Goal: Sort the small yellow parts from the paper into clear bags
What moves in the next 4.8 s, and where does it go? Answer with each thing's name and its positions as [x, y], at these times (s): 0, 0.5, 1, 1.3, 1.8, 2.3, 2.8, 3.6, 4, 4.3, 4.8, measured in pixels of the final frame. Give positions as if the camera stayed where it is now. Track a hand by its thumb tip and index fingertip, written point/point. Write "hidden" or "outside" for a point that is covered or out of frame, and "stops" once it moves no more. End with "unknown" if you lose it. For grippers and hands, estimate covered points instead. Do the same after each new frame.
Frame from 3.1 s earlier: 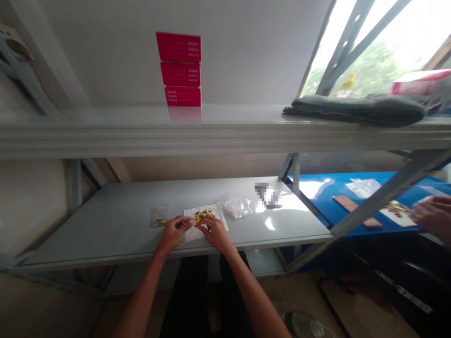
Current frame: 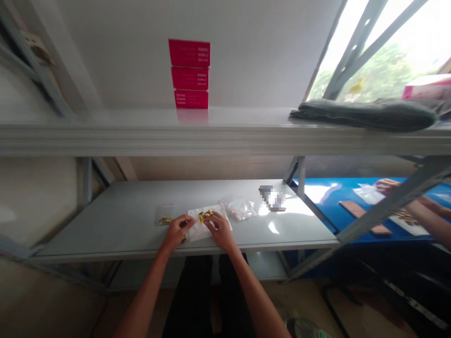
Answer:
small clear zip bag: [188, 231] [187, 228] [186, 228] [187, 227] [194, 233] [201, 225] [199, 234] [194, 227] [194, 227] [196, 230] [195, 236]
left hand: [195, 221]/[196, 224] [194, 218]/[195, 220] [192, 217]/[192, 218] [193, 218]/[194, 219] [197, 221]/[196, 221] [198, 227]/[198, 212] [195, 221]/[195, 224] [187, 215]/[188, 217] [186, 215]/[188, 218] [195, 221]/[194, 225] [196, 223]/[194, 227]
right hand: [205, 221]/[203, 222] [207, 221]/[201, 218] [208, 224]/[203, 221] [208, 220]/[204, 221] [199, 228]/[196, 228] [215, 215]/[212, 214] [207, 222]/[204, 217] [201, 231]/[200, 226] [206, 223]/[202, 221] [202, 221]/[200, 223] [197, 224]/[195, 229]

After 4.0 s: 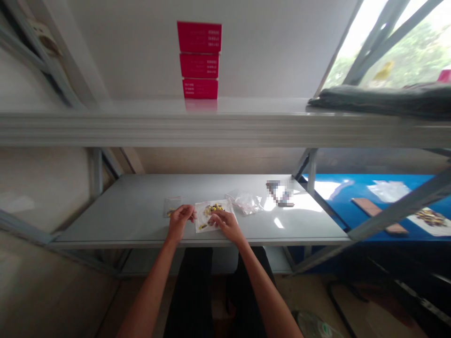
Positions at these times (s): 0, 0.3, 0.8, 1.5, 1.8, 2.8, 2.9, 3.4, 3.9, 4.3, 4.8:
small clear zip bag: [201, 220] [203, 223] [202, 227] [203, 228] [202, 227] [202, 227] [204, 227] [203, 232] stops
left hand: [194, 208]/[195, 210] [202, 214]/[201, 217] [203, 216]/[201, 219] [204, 215]/[203, 218] [204, 215]/[202, 216] [204, 214]/[202, 216] stops
right hand: [213, 216]/[209, 214] [209, 214]/[207, 216] [204, 216]/[202, 221] [207, 214]/[207, 218] [206, 213]/[205, 217] [206, 214]/[205, 215] [207, 214]/[206, 216] [204, 217]/[203, 220] [207, 214]/[207, 222] stops

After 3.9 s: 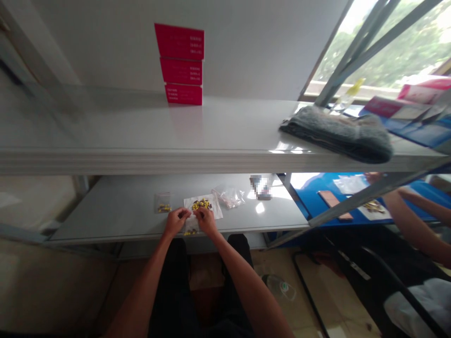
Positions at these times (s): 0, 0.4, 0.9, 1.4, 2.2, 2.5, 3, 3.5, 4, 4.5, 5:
small clear zip bag: [192, 224] [193, 224] [193, 226] [193, 224] [162, 202] stops
small clear zip bag: hidden hidden hidden hidden hidden [225, 194] [201, 206] [185, 218] [187, 219] [190, 216] [183, 217]
left hand: [191, 212]/[190, 215] [192, 213]/[192, 215] [191, 214]/[190, 215] [188, 211]/[188, 215] [176, 210]/[176, 201] [176, 209]/[175, 200] [175, 210]/[174, 200] [187, 210]/[188, 213] [189, 212]/[189, 211] [190, 211]/[191, 207] [186, 210]/[185, 205]
right hand: [195, 211]/[195, 217] [195, 211]/[195, 216] [193, 212]/[194, 218] [193, 211]/[194, 218] [201, 208]/[197, 211] [219, 191]/[216, 183] [203, 200]/[199, 197] [204, 210]/[198, 209] [196, 209]/[193, 211] [198, 209]/[192, 207] [209, 207]/[206, 203]

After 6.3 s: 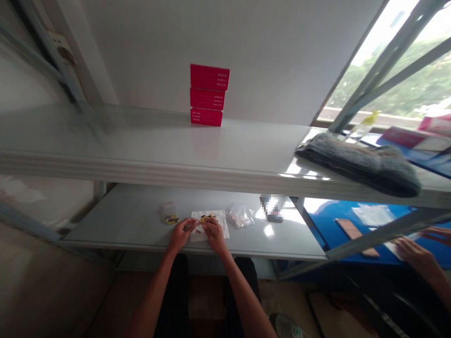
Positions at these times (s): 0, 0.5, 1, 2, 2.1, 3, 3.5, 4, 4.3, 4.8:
left hand: [197, 224]/[197, 221] [189, 221]/[189, 218] [202, 229]/[201, 226] [193, 222]/[193, 226] [192, 221]/[193, 226] [197, 225]/[198, 225] [196, 225]/[197, 223] [193, 222]/[195, 222] [195, 224]/[196, 224] [198, 226]/[200, 225]
right hand: [203, 225]/[198, 223] [215, 225]/[211, 219] [203, 228]/[202, 227] [209, 225]/[206, 219] [214, 225]/[208, 220] [210, 223]/[207, 223] [208, 226]/[201, 222] [212, 224]/[208, 220] [212, 223]/[208, 222] [203, 228]/[197, 227]

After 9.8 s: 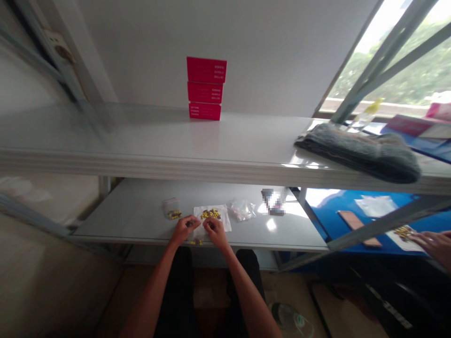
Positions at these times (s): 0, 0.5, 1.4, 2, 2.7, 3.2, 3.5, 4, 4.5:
small clear zip bag: [198, 234] [199, 233] [190, 225] [171, 216] [168, 214] stops
small clear zip bag: hidden hidden hidden hidden [209, 212] [199, 223] [199, 226] [201, 228] [189, 221]
left hand: [200, 222]/[200, 223] [200, 221]/[201, 223] [188, 213]/[190, 216] [189, 217]/[192, 213] [204, 218]/[203, 207] [199, 217]/[200, 216] [202, 220]/[201, 214] [204, 224]/[205, 217] [193, 216]/[193, 209]
right hand: [205, 223]/[203, 227] [205, 222]/[203, 227] [208, 218]/[206, 227] [226, 213]/[222, 205] [221, 210]/[215, 207] [214, 221]/[211, 219] [212, 221]/[209, 218] [206, 221]/[203, 223] [211, 217]/[206, 214]

